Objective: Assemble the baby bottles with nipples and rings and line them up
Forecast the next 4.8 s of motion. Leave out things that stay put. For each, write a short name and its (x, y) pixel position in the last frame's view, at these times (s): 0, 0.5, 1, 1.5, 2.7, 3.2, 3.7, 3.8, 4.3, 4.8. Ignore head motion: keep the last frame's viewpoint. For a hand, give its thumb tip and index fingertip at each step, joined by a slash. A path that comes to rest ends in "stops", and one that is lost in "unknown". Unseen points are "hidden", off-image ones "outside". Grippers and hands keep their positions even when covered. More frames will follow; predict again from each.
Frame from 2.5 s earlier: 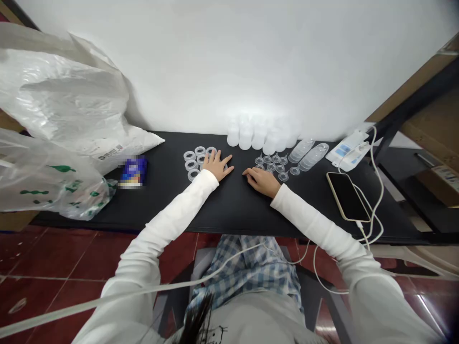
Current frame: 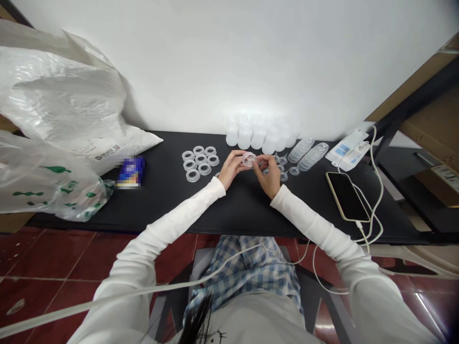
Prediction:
translucent screw ring: (248, 159) (250, 160) (247, 165) (249, 162) (248, 162) (249, 163) (248, 162) (249, 159) (260, 154) (259, 151)
clear silicone nipple: (253, 161) (250, 162) (247, 168) (249, 165) (248, 160) (250, 158) (252, 161) (255, 158) (265, 153) (265, 151)
frosted bottle body: (232, 135) (232, 135) (232, 135) (232, 135) (232, 135) (232, 135) (232, 135) (232, 135) (230, 134) (238, 152)
left hand: (244, 155)/(245, 155) (251, 161)/(248, 157) (249, 162)/(246, 161) (250, 166)/(244, 161) (247, 163)/(242, 162) (249, 165)/(243, 161) (244, 163)/(242, 154) (236, 154)/(234, 142) (232, 143)/(223, 136) (235, 156)/(233, 146)
right hand: (254, 161)/(255, 157) (252, 159)/(253, 154) (247, 163)/(250, 164) (249, 163)/(252, 160) (247, 163)/(250, 162) (247, 164)/(251, 160) (252, 160)/(251, 159) (255, 158)/(257, 158) (265, 151)/(267, 152) (262, 155)/(265, 148)

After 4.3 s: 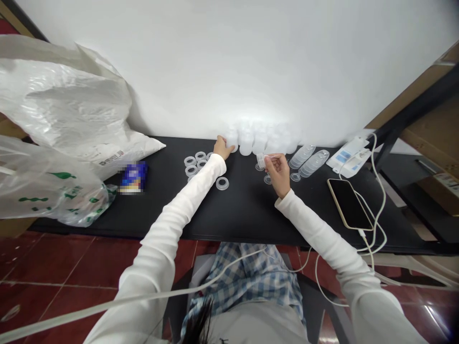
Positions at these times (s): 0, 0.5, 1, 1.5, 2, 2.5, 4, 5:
translucent screw ring: (260, 161) (260, 158) (255, 167) (254, 171) (254, 169) (259, 170) (256, 165) (258, 175)
clear silicone nipple: (265, 160) (266, 158) (261, 167) (260, 172) (260, 169) (265, 170) (263, 165) hidden
frosted bottle body: (232, 140) (239, 159) (235, 167) (235, 170) (237, 168) (243, 170) (237, 166) (243, 175)
clear dome cap: (295, 162) (295, 162) (295, 162) (295, 162) (295, 162) (295, 162) (269, 163) (267, 174)
left hand: (233, 148)/(224, 142) (236, 163)/(234, 152) (234, 162)/(234, 163) (232, 162)/(235, 165) (233, 158)/(235, 161) (241, 178)/(248, 164) (242, 174)/(239, 158) (249, 184)/(246, 167)
right hand: (266, 158)/(268, 159) (263, 162)/(266, 155) (260, 170)/(257, 172) (259, 171)/(255, 171) (252, 177)/(250, 161) (259, 167)/(258, 168) (269, 162)/(268, 155) (265, 160)/(265, 173)

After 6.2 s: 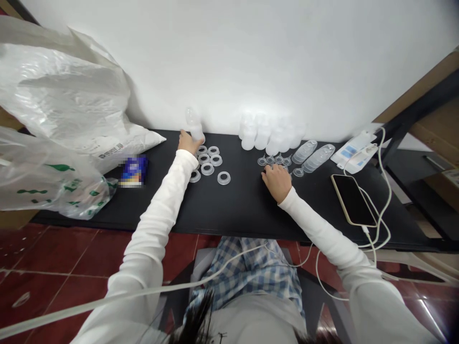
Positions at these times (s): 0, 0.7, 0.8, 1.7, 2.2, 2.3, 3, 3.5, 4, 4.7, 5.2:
translucent screw ring: (224, 178) hidden hidden (252, 164) (254, 166) (253, 167) (253, 167) (253, 164) (253, 165) (252, 164) (262, 160)
clear silicone nipple: (262, 161) (256, 167) (256, 164) (255, 164) (255, 167) (254, 167) (253, 170) (253, 167) (253, 164) (255, 162) (266, 159)
right hand: (264, 173)/(266, 172) (256, 166)/(254, 163) (257, 164)/(253, 161) (255, 164)/(255, 162) (255, 165)/(260, 162) (254, 165)/(259, 159) (253, 164)/(258, 165) (253, 162)/(257, 162) (252, 164)/(259, 164) (255, 163)/(257, 162) (265, 156)/(268, 157)

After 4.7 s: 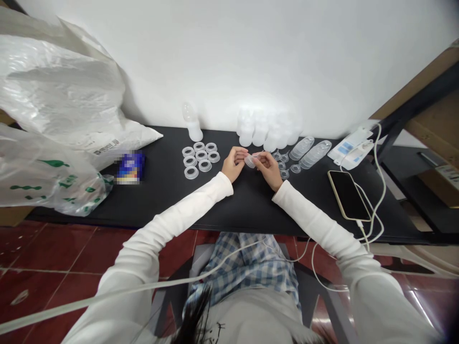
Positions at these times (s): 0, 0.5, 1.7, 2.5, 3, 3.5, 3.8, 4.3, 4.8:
translucent screw ring: (250, 161) (259, 156) (257, 156) (255, 162) (256, 162) (256, 160) stops
clear silicone nipple: (253, 159) (264, 156) (262, 156) (261, 162) (261, 162) (261, 160) stops
frosted bottle body: (245, 136) (245, 136) (237, 155) stops
left hand: (246, 160)/(245, 153) (246, 139)/(231, 127) (235, 153)/(230, 147) (238, 150)/(230, 158) stops
right hand: (253, 159)/(255, 158) (263, 152)/(266, 154) (261, 159)/(261, 152) (260, 164)/(256, 168) (261, 161)/(259, 164) (262, 160)/(255, 162) (256, 163)/(254, 152) (256, 165)/(255, 158) (255, 165)/(255, 152)

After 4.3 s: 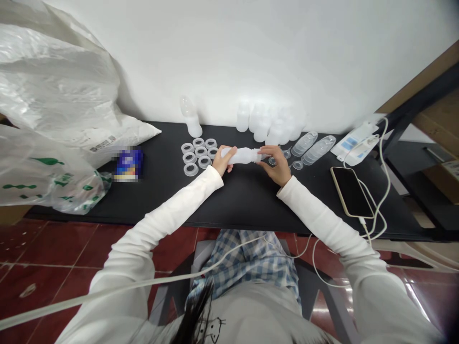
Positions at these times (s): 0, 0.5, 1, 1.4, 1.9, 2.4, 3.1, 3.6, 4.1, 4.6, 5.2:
clear dome cap: (296, 150) (296, 150) (296, 150) (296, 150) (296, 150) (296, 150) (296, 150) (299, 148) (301, 145) (273, 148) (265, 157)
left hand: (239, 145)/(231, 151) (239, 146)/(231, 150) (240, 146)/(231, 151) (239, 145)/(231, 156) (243, 150)/(236, 151) (240, 149)/(235, 147) (247, 163)/(242, 149) (234, 147)/(229, 142) (231, 143)/(227, 143) (232, 143)/(228, 144) (232, 143)/(228, 152)
right hand: (257, 161)/(257, 154) (256, 161)/(256, 148) (257, 163)/(256, 156) (259, 163)/(252, 164) (264, 157)/(261, 166) (253, 165)/(254, 152) (262, 158)/(259, 152) (299, 138)/(306, 127) (304, 139)/(308, 130) (272, 151)/(274, 138) (255, 167)/(255, 156)

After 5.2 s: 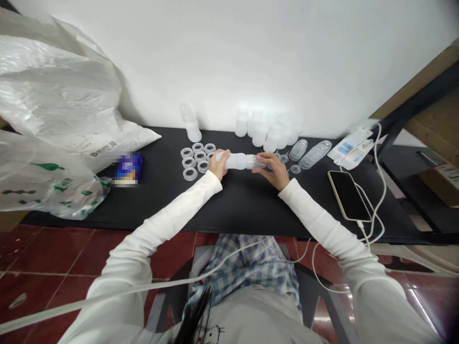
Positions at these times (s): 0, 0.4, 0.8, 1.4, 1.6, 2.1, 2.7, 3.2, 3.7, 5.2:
translucent screw ring: (252, 161) (264, 163) (267, 162) (233, 133) (210, 123) (209, 115) (204, 117) stops
frosted bottle body: (233, 161) (245, 164) (249, 163) (224, 140) (213, 135) (211, 129) (208, 129) stops
clear dome cap: (263, 161) (271, 162) (274, 161) (238, 129) (208, 116) (208, 107) (202, 110) stops
translucent screw ring: (213, 157) (213, 157) (213, 157) (213, 157) (213, 157) (213, 157) (213, 157) (230, 158) (247, 158) (257, 161)
left hand: (230, 147)/(227, 157) (247, 167)/(240, 155) (248, 174)/(246, 159) (230, 146)/(221, 134) (219, 138)/(209, 131) (217, 131)/(206, 121) (212, 132)/(205, 124) (221, 144)/(220, 144) (247, 165)/(249, 159) (258, 159)/(255, 157)
right hand: (253, 171)/(253, 160) (271, 153)/(265, 161) (277, 153)/(264, 152) (259, 167)/(256, 157) (258, 167)/(252, 165) (257, 167)/(252, 167) (255, 167)/(250, 168) (258, 164)/(255, 159) (258, 165)/(254, 160) (257, 159)/(258, 159)

